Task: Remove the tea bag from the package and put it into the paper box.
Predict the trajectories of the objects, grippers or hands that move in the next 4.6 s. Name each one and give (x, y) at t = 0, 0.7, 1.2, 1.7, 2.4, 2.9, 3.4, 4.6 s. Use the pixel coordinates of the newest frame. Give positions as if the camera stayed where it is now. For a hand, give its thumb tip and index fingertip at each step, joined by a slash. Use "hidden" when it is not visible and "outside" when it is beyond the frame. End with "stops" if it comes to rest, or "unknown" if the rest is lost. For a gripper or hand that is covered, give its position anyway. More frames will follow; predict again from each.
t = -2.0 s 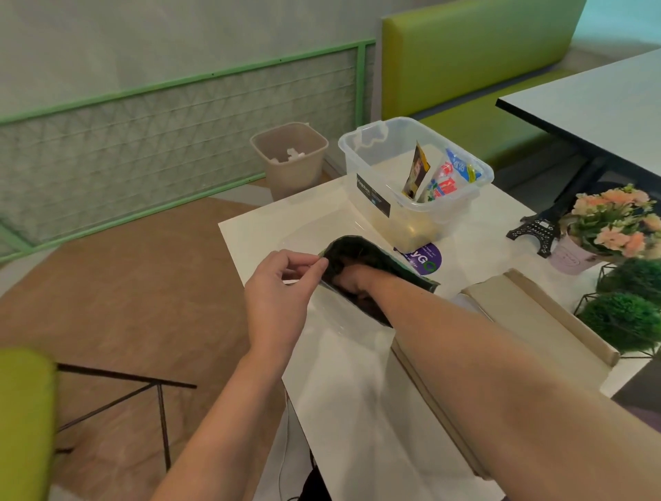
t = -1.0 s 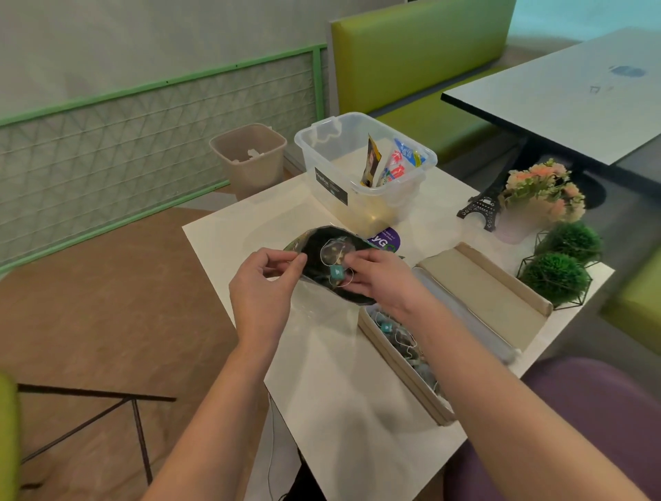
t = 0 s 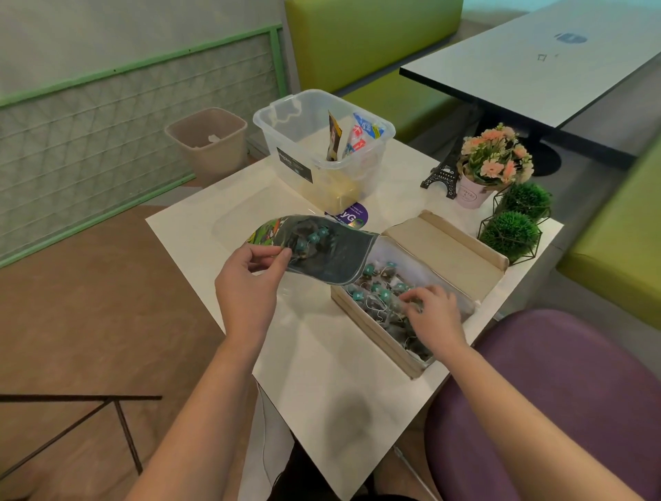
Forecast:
green tea pouch: (314, 248) (307, 241) (292, 227) (286, 228) (279, 234) (290, 234) (314, 240) (320, 241)
pyramid tea bag: hidden hidden hidden hidden hidden (287, 241) (384, 242) (397, 306)
left hand: (287, 248)/(282, 251) (266, 236)/(262, 239) (259, 228)/(255, 230) (255, 227)/(251, 228) (247, 231)/(242, 231) (257, 235)/(251, 238) (288, 242)/(282, 246) (288, 243)/(282, 246)
right hand: (405, 302)/(400, 298) (389, 283)/(384, 291) (297, 234)/(291, 238) (294, 251)/(298, 243) (284, 255)/(291, 252) (299, 247)/(294, 249) (400, 253)/(397, 254) (414, 312)/(403, 310)

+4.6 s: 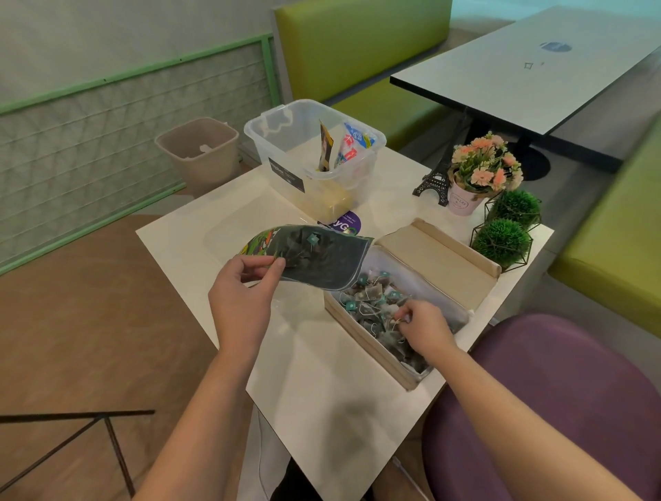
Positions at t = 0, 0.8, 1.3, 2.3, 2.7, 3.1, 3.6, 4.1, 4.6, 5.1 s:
green tea pouch: (311, 255) (287, 242) (284, 238) (268, 241) (278, 248) (294, 254) (314, 258) (313, 254) (300, 248) (275, 254)
pyramid tea bag: hidden hidden hidden hidden (274, 258) (332, 259) (399, 309) (391, 327) hidden hidden
left hand: (279, 258)/(273, 261) (253, 238)/(249, 240) (242, 241)/(239, 241) (236, 238)/(231, 240) (245, 247)/(241, 249) (275, 255)/(270, 258) (291, 261)/(285, 264) (283, 256)/(278, 258) (268, 246)/(262, 251) (245, 251)/(264, 251)
right hand: (408, 323)/(397, 321) (312, 233)/(306, 236) (267, 263)/(284, 249) (264, 253)/(275, 254) (274, 258)/(281, 254) (335, 264)/(343, 264) (392, 313)/(397, 313) (393, 338)/(376, 323) (329, 240)/(333, 211) (299, 217)/(290, 205)

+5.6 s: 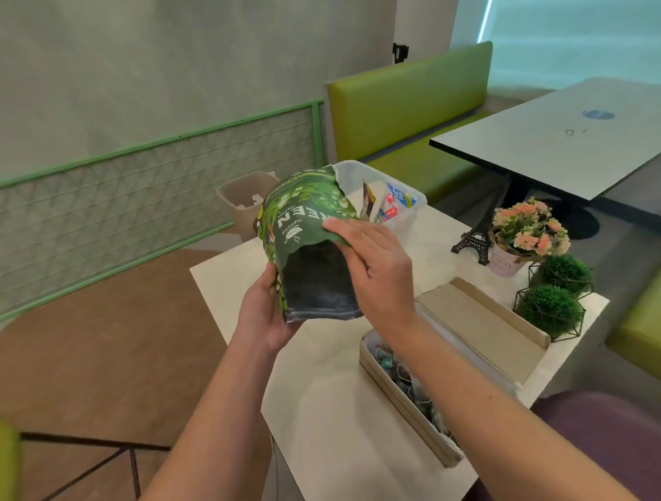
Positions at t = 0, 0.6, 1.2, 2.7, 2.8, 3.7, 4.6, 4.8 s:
green tea pouch: (308, 243) (337, 245) (337, 255) hidden (331, 261) (331, 262) (324, 257) (329, 254)
pyramid tea bag: hidden hidden hidden hidden (349, 304) (421, 339) hidden hidden
left hand: (280, 265)/(310, 259) (309, 263)/(337, 258) (319, 274)/(346, 269) unknown
right hand: (345, 240)/(335, 219) (375, 240)/(363, 219) (369, 255)/(356, 234) (374, 267)/(387, 257) (365, 292)/(379, 284) (430, 340)/(434, 348) (337, 278)/(353, 286) (335, 290)/(351, 298)

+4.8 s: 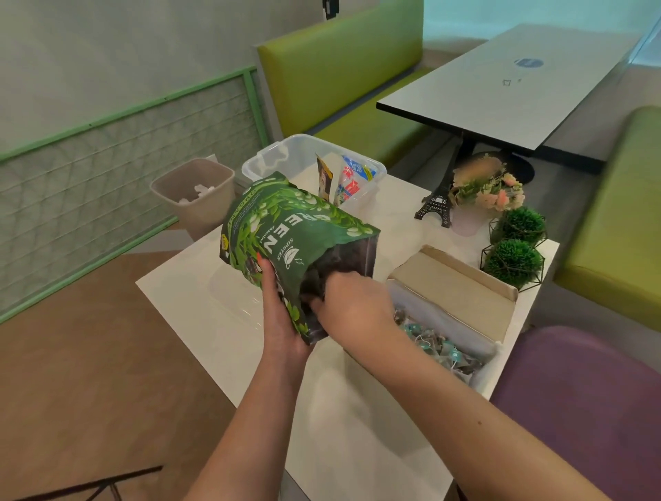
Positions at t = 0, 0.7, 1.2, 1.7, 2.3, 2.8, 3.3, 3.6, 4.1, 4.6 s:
green tea pouch: (296, 248) (299, 274) (296, 273) (288, 257) (296, 255) (296, 259) (307, 270) (320, 271) (326, 259) (324, 252)
pyramid tea bag: hidden (416, 302) (390, 317) hidden hidden hidden hidden hidden hidden hidden
pyramid tea bag: hidden hidden hidden hidden hidden (363, 282) (418, 341) (417, 359) hidden hidden
left hand: (267, 257)/(313, 250) (271, 280)/(298, 262) (268, 276)/(294, 262) (257, 266)/(297, 252) (264, 272)/(302, 258) (272, 260)/(299, 253) (279, 274)/(305, 259) (290, 275)/(313, 261) (296, 267)/(339, 255) (292, 262)/(335, 253)
right hand: (310, 287)/(329, 291) (417, 301)/(425, 307) (392, 298)/(390, 303) (293, 278)/(296, 270) (295, 288)/(290, 277) (375, 284)/(377, 281) (422, 349)/(422, 339) (421, 369)/(406, 361) (357, 293)/(347, 279) (318, 284)/(320, 279)

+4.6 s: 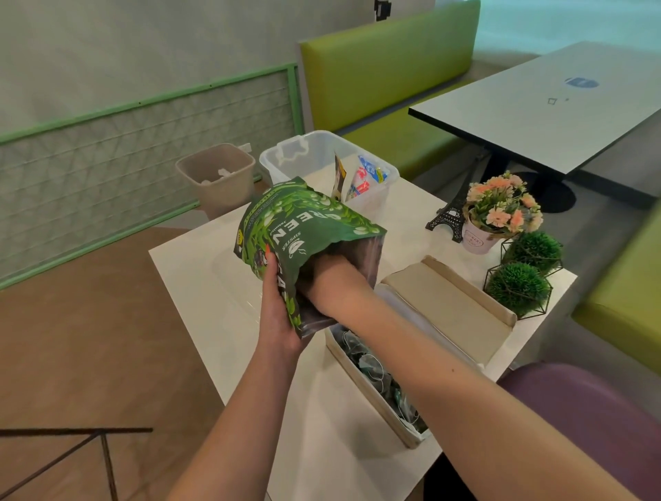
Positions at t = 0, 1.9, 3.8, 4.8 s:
green tea pouch: (307, 244) (325, 257) (344, 233) (336, 243)
left hand: (274, 248)/(317, 246) (293, 275)/(311, 269) (321, 250)/(344, 249) (322, 241)/(349, 246)
right hand: (300, 275)/(305, 271) (370, 242)/(349, 221) (381, 229)/(363, 210) (354, 238)/(346, 230)

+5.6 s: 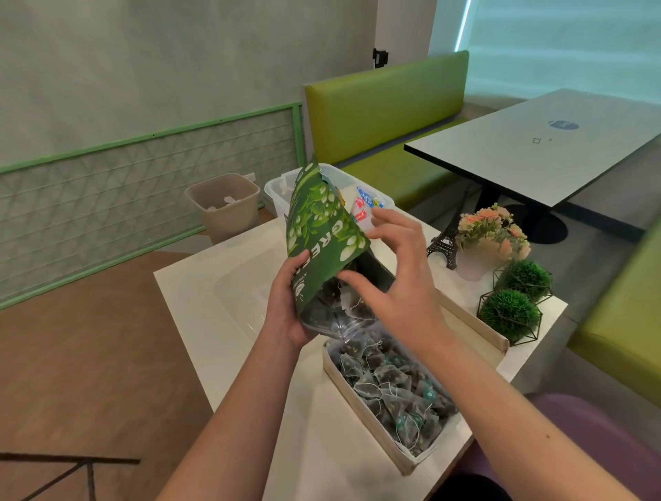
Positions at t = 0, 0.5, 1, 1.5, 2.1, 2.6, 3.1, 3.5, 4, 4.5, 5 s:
green tea pouch: (328, 253) (320, 257) (309, 264) (315, 264) (323, 259) (325, 261) (335, 266) (344, 271) (334, 261) (331, 249) (329, 250)
pyramid tea bag: (353, 300) (347, 294) (395, 328) (378, 347) hidden hidden hidden hidden hidden hidden hidden
pyramid tea bag: hidden hidden hidden hidden hidden (351, 295) (413, 356) (421, 380) hidden hidden hidden
left hand: (315, 253)/(341, 254) (305, 256)/(329, 258) (293, 266)/(309, 262) (297, 264)/(315, 261) (311, 264)/(330, 261) (312, 263)/(334, 263) (321, 271)/(334, 264) (331, 275)/(345, 271) (321, 261)/(343, 260) (315, 256)/(338, 251) (314, 260)/(334, 256)
right hand: (344, 270)/(368, 235) (343, 308)/(353, 293) (393, 330)/(401, 350) (390, 320)/(389, 328) (316, 298)/(348, 305) (366, 293)/(364, 293) (421, 355)/(425, 361) (424, 387)/(424, 381) (372, 305)/(371, 298) (323, 279)/(318, 251) (322, 295)/(325, 281)

